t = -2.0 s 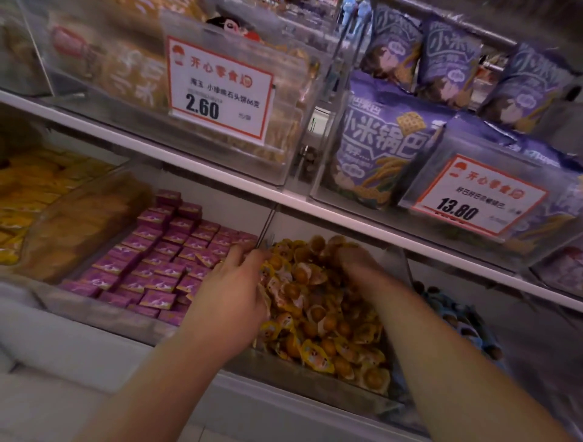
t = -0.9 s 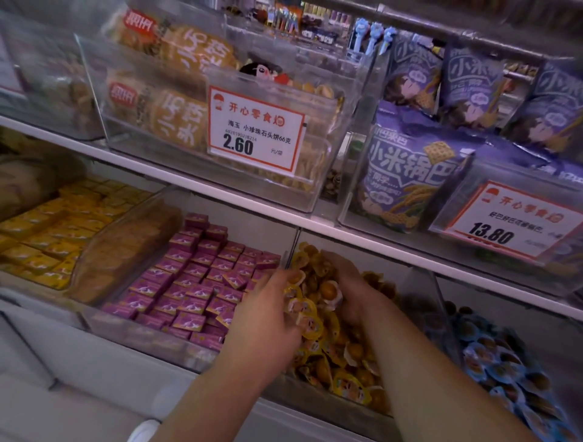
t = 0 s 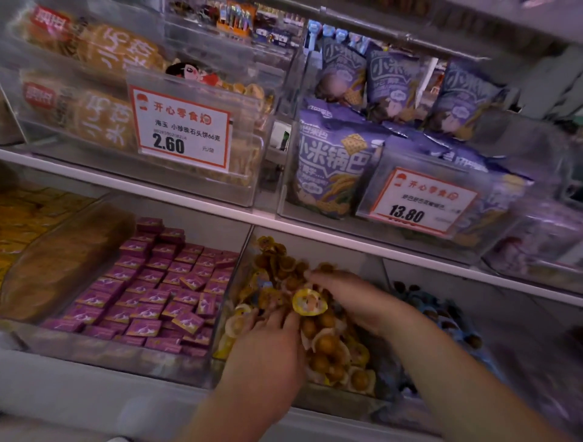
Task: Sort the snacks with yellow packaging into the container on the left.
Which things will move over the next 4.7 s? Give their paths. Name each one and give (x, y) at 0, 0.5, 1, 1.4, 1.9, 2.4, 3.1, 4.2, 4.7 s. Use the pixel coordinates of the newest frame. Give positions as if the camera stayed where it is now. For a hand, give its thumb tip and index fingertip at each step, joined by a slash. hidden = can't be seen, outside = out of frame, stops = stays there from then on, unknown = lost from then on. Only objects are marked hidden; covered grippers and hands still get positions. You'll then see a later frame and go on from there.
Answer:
blue snack cup: hidden (266, 297) (266, 297) (266, 297) hidden hidden (202, 286) (197, 282) (240, 286)
blue snack cup: hidden hidden hidden hidden (322, 285) (337, 290) hidden hidden hidden
left hand: (299, 335)/(300, 307) (303, 333)/(294, 327) (313, 352)/(312, 316) (297, 320)/(299, 304) (291, 302)/(299, 292) (297, 301)/(296, 276) (209, 247)/(228, 253) (206, 255)/(207, 254) (251, 258)/(264, 254)
right hand: (302, 273)/(294, 288) (342, 333)/(336, 326) (315, 297)/(307, 287) (304, 312)/(306, 302) (307, 295)/(305, 291) (322, 293)/(311, 277) (245, 307)/(235, 300) (258, 299)/(256, 286) (302, 265)/(310, 279)

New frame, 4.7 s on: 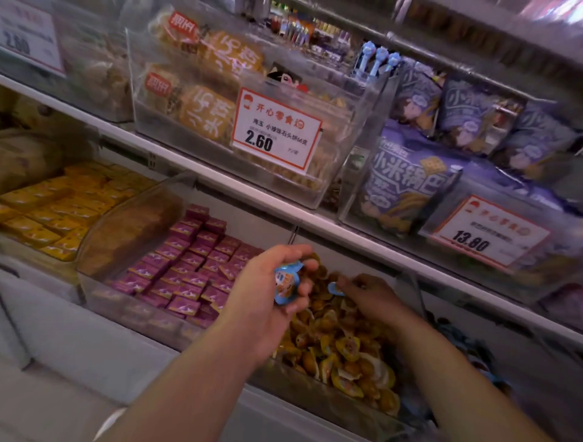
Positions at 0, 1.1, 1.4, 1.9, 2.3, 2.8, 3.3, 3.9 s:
blue snack cup: (287, 283) (410, 354) (470, 342) hidden hidden hidden hidden hidden
blue snack cup: (335, 289) (423, 335) hidden hidden hidden hidden hidden hidden
blue snack cup: hidden (309, 305) (309, 305) (293, 299) (282, 294) hidden hidden (289, 264)
left hand: (304, 257)/(315, 257) (449, 371)/(431, 293) (407, 350)/(398, 316) (341, 301)/(341, 287) (274, 275)/(278, 264) (277, 272)/(276, 263) (278, 272)/(278, 256) (296, 261)/(297, 257)
right hand: (337, 275)/(343, 290) (414, 336)/(395, 321) (478, 338)/(483, 336) (489, 328)/(473, 316) (254, 317)/(251, 309) (301, 304)/(310, 299) (281, 312)/(284, 309) (308, 270)/(298, 263)

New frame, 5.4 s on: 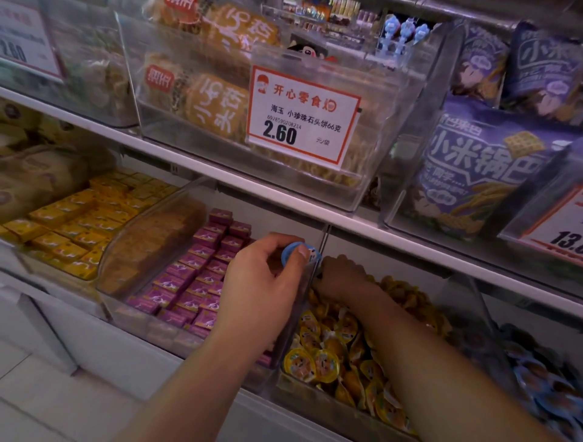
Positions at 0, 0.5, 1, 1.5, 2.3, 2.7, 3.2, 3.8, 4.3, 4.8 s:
blue snack cup: (297, 254) (329, 263) outside hidden hidden hidden hidden hidden hidden hidden
blue snack cup: hidden (358, 266) (544, 365) hidden hidden hidden hidden hidden hidden hidden
blue snack cup: hidden hidden hidden hidden hidden hidden hidden (354, 304) (336, 293) (333, 296)
left hand: (302, 248)/(308, 245) (336, 260)/(336, 246) (541, 424)/(569, 378) (393, 317)/(411, 308) (313, 292)/(307, 274) (311, 292)/(309, 277) (312, 293)/(309, 277) (365, 322)/(369, 284) (344, 288)/(340, 276) (342, 292)/(341, 279)
right hand: (309, 280)/(323, 268) (359, 240)/(353, 248) (547, 354)/(491, 347) outside (329, 302)/(309, 307) (333, 318)/(313, 320) (321, 345)/(304, 312) (353, 296)/(347, 282) (345, 366)/(329, 322) (332, 378)/(328, 333)

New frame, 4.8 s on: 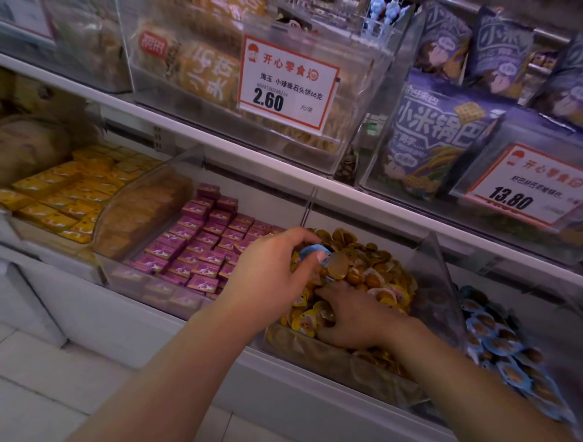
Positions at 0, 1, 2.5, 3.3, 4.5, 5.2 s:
bunch of yellow snack cups: (351, 287) (351, 287) (351, 287) (351, 287) (351, 287) (379, 301)
blue snack cup: (314, 254) (342, 255) (313, 239) (318, 244) hidden hidden
blue snack cup: hidden (370, 264) hidden (341, 274) hidden hidden
left hand: (323, 250)/(322, 240) (341, 246)/(339, 248) (338, 239)/(336, 231) (343, 246)/(340, 234) (389, 332)/(351, 284) (359, 326)/(369, 295)
right hand: (313, 331)/(311, 296) (378, 260)/(371, 258) (315, 293)/(316, 276) (344, 262)/(343, 248) (454, 296)/(446, 281) (439, 309)/(434, 280)

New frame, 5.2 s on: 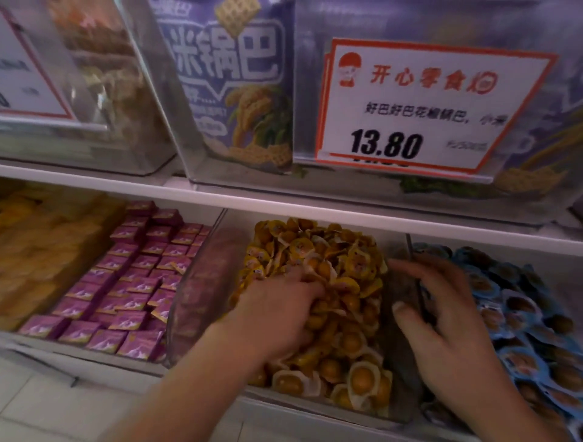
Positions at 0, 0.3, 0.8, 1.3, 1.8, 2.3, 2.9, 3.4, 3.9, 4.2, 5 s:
bunch of yellow snack cups: (319, 305) (306, 305) (300, 285) (297, 298) (302, 292) (299, 295) (299, 299) (294, 277) (302, 297) (300, 292) (303, 298)
left hand: (316, 332)/(327, 290) (270, 276)/(280, 242) (341, 395)/(358, 329) (284, 307)/(308, 289) (298, 354)/(322, 293) (229, 360)/(299, 289) (314, 287)/(321, 242) (365, 385)/(375, 287) (320, 336)/(328, 283) (321, 374)/(300, 344) (302, 359)/(297, 334)
right hand: (393, 302)/(384, 265) (395, 302)/(385, 265) (397, 305)/(385, 265) (392, 296)/(386, 266) (398, 303)/(386, 262) (397, 302)/(385, 261) (405, 309)/(387, 265) (397, 300)/(386, 262) (399, 305)/(384, 264) (432, 270)/(403, 263) (429, 273)/(406, 257)

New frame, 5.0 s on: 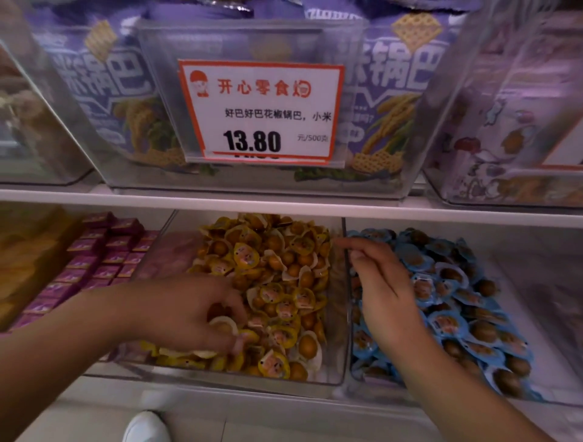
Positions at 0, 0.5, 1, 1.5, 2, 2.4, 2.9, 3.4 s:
bunch of yellow snack cups: (264, 292) (260, 291) (253, 301) (261, 285) (267, 306) (252, 302) (260, 294) (266, 297)
left hand: (247, 342)/(249, 322) (296, 313)/(291, 273) (259, 225)/(253, 219) (318, 324)/(313, 289) (301, 276)/(297, 260) (261, 255)/(235, 259) (325, 296)/(328, 267) (269, 352)/(255, 273)
right hand: (358, 252)/(336, 241) (358, 251)/(335, 242) (356, 252)/(333, 243) (355, 253)/(335, 244) (353, 253)/(334, 243) (350, 253)/(334, 245) (354, 253)/(334, 244) (355, 266)/(339, 246)

